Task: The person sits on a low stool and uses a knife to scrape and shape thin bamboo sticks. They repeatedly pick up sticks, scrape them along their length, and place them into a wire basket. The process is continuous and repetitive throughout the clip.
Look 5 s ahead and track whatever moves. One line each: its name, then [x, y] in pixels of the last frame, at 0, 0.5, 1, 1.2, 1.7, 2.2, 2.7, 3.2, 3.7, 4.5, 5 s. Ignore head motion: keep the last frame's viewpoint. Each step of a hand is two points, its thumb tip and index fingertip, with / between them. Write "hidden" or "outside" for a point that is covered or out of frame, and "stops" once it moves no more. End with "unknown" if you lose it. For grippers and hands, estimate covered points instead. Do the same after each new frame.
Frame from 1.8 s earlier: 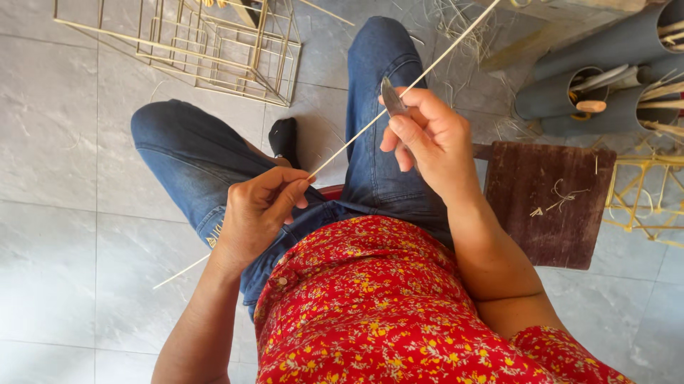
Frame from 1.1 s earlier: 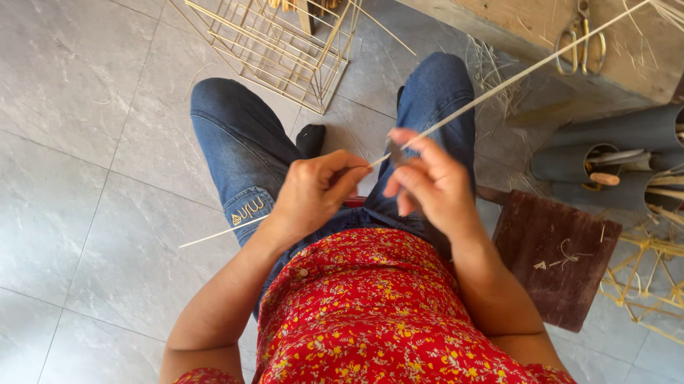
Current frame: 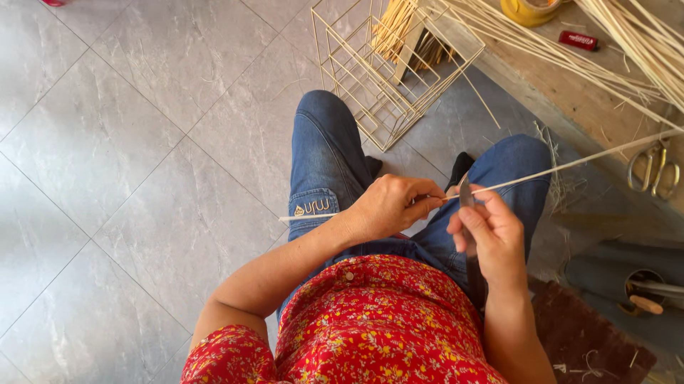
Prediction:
knife with black handle: [468, 219] [500, 182] [457, 187] [476, 187] [563, 192] [502, 181] [533, 184] [560, 173] [545, 175] [483, 187] [509, 189]
thin bamboo strip: [481, 190] [518, 166] [501, 171] [508, 169] [520, 175] [511, 172] [515, 170] [505, 175] [511, 173] [497, 173] [495, 176]
left hand: [435, 204]/[438, 197] [423, 197]/[425, 192] [429, 197]/[433, 190] [424, 196]/[427, 193] [431, 195]/[436, 191] [437, 191]/[436, 187] [430, 198]/[429, 196] [400, 198]/[404, 186] [429, 190]/[434, 180] [434, 192]/[441, 187] [434, 190]/[441, 181]
right hand: [463, 208]/[457, 189] [498, 185]/[493, 168] [459, 201]/[458, 178] [470, 198]/[473, 174] [562, 176]/[561, 158] [497, 191]/[497, 170] [524, 178]/[527, 160] [555, 176]/[552, 164] [540, 177]/[536, 164] [484, 192]/[485, 173] [507, 189]/[506, 171]

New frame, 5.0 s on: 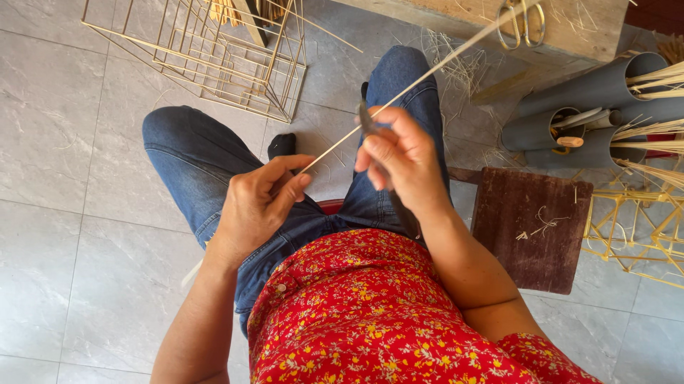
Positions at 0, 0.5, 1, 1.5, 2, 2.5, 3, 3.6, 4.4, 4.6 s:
knife with black handle: [372, 139] [410, 134] [411, 128] [458, 141] [425, 147] [387, 160] [385, 143] [358, 164] [371, 161] [440, 166]
thin bamboo strip: [353, 132] [358, 125] [329, 148] [301, 166] [287, 179] [317, 167] [322, 165] [264, 224] [271, 224] [266, 228]
left hand: [304, 175]/[308, 163] [296, 176]/[301, 167] [292, 177]/[298, 169] [277, 186]/[283, 178] [273, 191]/[279, 184] [324, 177]/[324, 160] [325, 166]/[331, 164] [342, 176]/[349, 162] [346, 186]/[352, 171] [331, 188]/[340, 181]
right hand: [369, 140]/[362, 122] [402, 114]/[399, 99] [403, 112]/[399, 96] [463, 95]/[461, 65] [416, 111]/[408, 95] [378, 144]/[368, 124] [387, 152]/[380, 114] [364, 173]/[356, 154] [377, 169]/[368, 159] [439, 130]/[426, 127]

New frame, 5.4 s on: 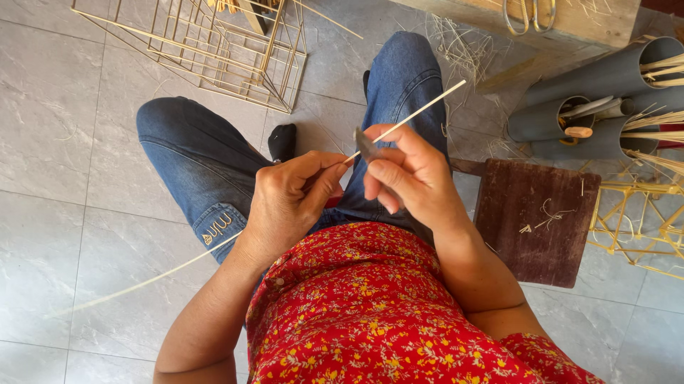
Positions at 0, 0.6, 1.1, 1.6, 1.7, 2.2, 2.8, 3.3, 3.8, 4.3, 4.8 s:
knife with black handle: [369, 153] [430, 159] [355, 161] [470, 144] [495, 155] [462, 166] [408, 164] [362, 110] [360, 112] [353, 51] [308, 29]
thin bamboo strip: [267, 217] [273, 207] [289, 197] [267, 199] [244, 216] [279, 174] [343, 145] outside outside outside outside
thin bamboo strip: [318, 13] [318, 13] [318, 13] [318, 13] [318, 13] [318, 13] [318, 13] outside outside outside outside
left hand: [345, 166]/[348, 159] [331, 174]/[334, 170] [336, 158]/[339, 155] [312, 164]/[317, 159] [300, 161]/[305, 154] [291, 151]/[298, 140] [309, 153]/[314, 141] [273, 131]/[277, 118] [281, 132]/[282, 123] stops
right hand: [374, 164]/[365, 138] [427, 127]/[413, 121] [360, 169]/[347, 140] [480, 91]/[469, 80] [513, 90]/[503, 83] [465, 117]/[461, 105] [384, 118]/[369, 121] [373, 47]/[364, 41] [365, 48]/[354, 46] [336, 41]/[335, 25] [304, 34]/[307, 26]

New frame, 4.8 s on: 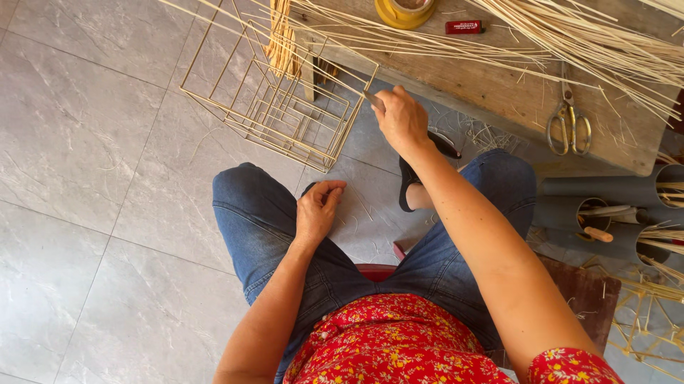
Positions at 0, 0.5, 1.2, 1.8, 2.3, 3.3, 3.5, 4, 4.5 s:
knife with black handle: [379, 106] [381, 118] [368, 116] [365, 114] [379, 107] [491, 125] [493, 121] [496, 116] [509, 108]
thin bamboo strip: [256, 41] [221, 46] [237, 51] [194, 73] [212, 50] [317, 80] stops
thin bamboo strip: [273, 37] [258, 39] [247, 45] [214, 56] [234, 31] [318, 73] stops
left hand: [340, 189]/[342, 182] [339, 189]/[342, 182] [341, 191]/[343, 185] [340, 190]/[342, 184] [337, 189]/[339, 182] [434, 38]/[433, 35] [436, 34]/[432, 35] [460, 30]/[462, 23] [500, 6]/[496, 8]
right hand: [375, 109]/[379, 103] [370, 113]/[372, 106] [363, 116]/[369, 117] [363, 112]/[369, 115] [367, 107]/[374, 92] [517, 60]/[482, 66] [514, 59]/[479, 66] [516, 55]/[482, 59] [529, 48]/[492, 51]

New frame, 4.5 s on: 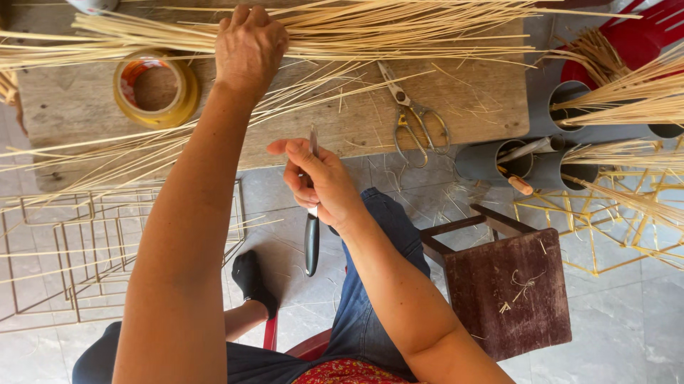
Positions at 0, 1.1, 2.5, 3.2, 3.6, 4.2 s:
knife with black handle: [313, 203] [313, 224] outside outside [434, 334] outside
thin bamboo strip: hidden hidden [265, 378] outside outside [269, 382]
left hand: [280, 38]/[278, 42] [182, 32]/[165, 39] outside outside outside outside
right hand: [290, 136]/[264, 145] [299, 146]/[272, 152] outside [362, 361]/[354, 340] [448, 289]/[441, 270] outside

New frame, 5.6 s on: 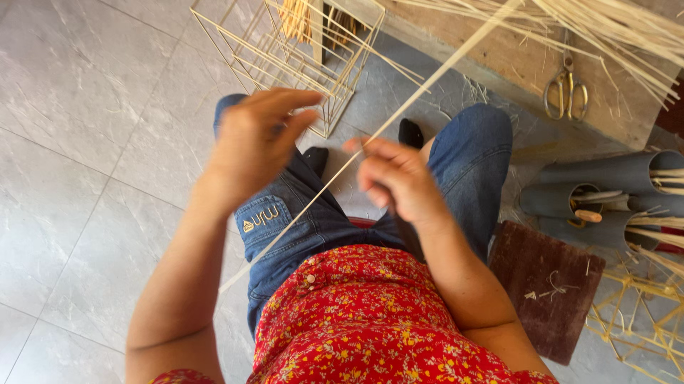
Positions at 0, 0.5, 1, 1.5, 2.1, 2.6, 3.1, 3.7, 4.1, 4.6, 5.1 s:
knife with black handle: [390, 203] [392, 227] [449, 193] [447, 199] [617, 168] [496, 163] [432, 203] [430, 213] [429, 213] [426, 212] [423, 210]
thin bamboo strip: [369, 141] [316, 164] [329, 194] [351, 185] [386, 128] [363, 153] [292, 208] [297, 215] [286, 225] [281, 232] [280, 230]
left hand: [312, 117]/[315, 97] [384, 75]/[407, 35] [399, 121]/[419, 82] [425, 154]/[433, 127] [296, 143]/[300, 138] [304, 122]/[310, 101] [402, 158]/[410, 132] [410, 164]/[415, 137] [408, 160]/[416, 134] [401, 158]/[415, 133] [408, 151]/[406, 137]
right hand: [368, 161]/[350, 148] [364, 196]/[347, 177] [465, 167]/[449, 123] [472, 179]/[446, 121] [683, 143]/[674, 113] [538, 135]/[508, 104] [454, 178]/[425, 128] [452, 193]/[430, 141] [450, 195]/[430, 141] [446, 194]/[429, 141] [441, 183]/[429, 132]

